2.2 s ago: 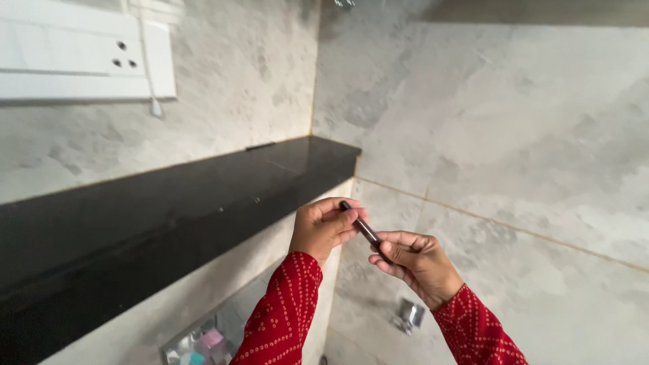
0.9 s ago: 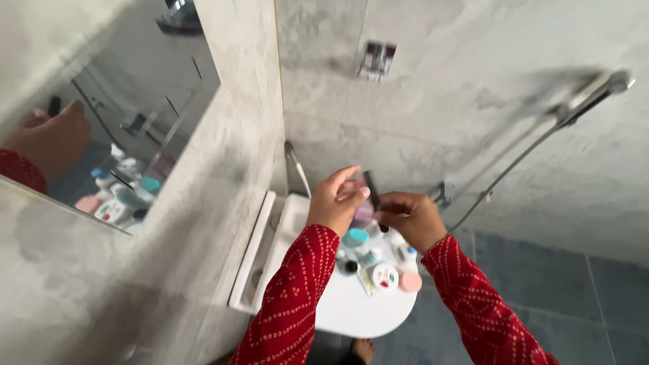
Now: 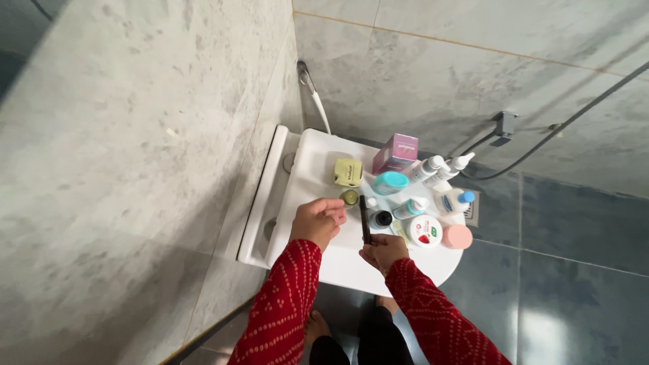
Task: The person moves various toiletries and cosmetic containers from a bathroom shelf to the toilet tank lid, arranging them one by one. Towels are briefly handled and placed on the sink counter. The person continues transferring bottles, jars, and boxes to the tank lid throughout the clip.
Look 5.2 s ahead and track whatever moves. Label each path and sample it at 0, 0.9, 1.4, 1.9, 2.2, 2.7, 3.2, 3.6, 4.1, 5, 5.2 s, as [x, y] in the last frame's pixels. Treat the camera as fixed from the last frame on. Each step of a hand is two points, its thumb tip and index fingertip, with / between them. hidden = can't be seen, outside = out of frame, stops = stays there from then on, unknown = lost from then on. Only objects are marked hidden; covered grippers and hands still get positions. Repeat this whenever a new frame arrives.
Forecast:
dark cosmetic pen: [365, 220] [356, 208] stops
left hand: [335, 215]/[343, 203] [330, 222]/[339, 211] [332, 221]/[342, 210] [330, 218]/[339, 208] [337, 183]/[347, 174] unknown
right hand: [365, 245]/[363, 239] [354, 229]/[355, 228] [356, 224]/[357, 223] [357, 228]/[356, 235] [374, 168]/[377, 174] unknown

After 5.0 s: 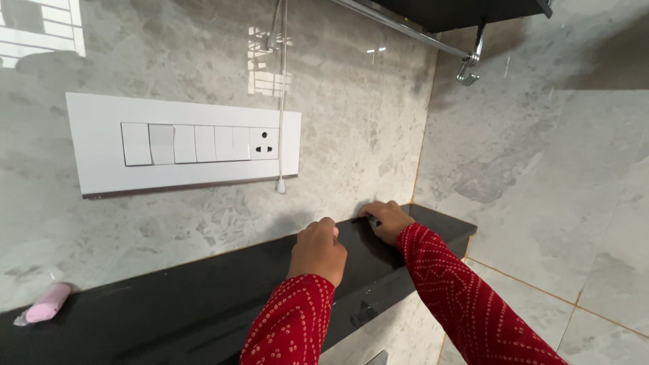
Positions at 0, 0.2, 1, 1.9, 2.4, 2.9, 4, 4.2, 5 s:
thin black hairpin: [361, 217] [366, 218] [386, 234] [509, 359] outside outside outside stops
left hand: [333, 235]/[333, 234] [334, 236]/[334, 236] [341, 244]/[341, 239] [364, 244]/[379, 225] outside outside outside outside [246, 348]/[263, 332]
right hand: [383, 228]/[363, 215] [384, 227]/[366, 216] [405, 232]/[397, 224] [518, 360]/[502, 353] outside outside outside outside [291, 337]/[271, 308]

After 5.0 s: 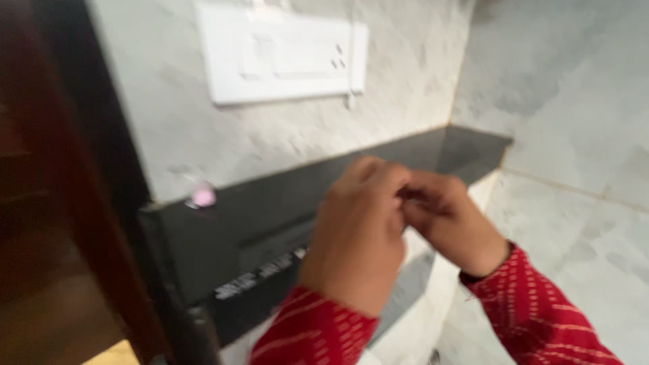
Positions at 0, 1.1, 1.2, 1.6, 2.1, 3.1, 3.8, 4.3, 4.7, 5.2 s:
small pink wrapped tube: [203, 196] [250, 178] [277, 177] [474, 293] outside outside outside outside hidden hidden
left hand: [389, 201]/[402, 188] [207, 160]/[223, 145] [265, 170]/[276, 156] [478, 292]/[495, 266] outside outside outside outside outside outside
right hand: [398, 209]/[378, 188] [270, 187]/[258, 173] [297, 188]/[287, 166] [475, 302]/[483, 249] outside outside outside outside outside unknown

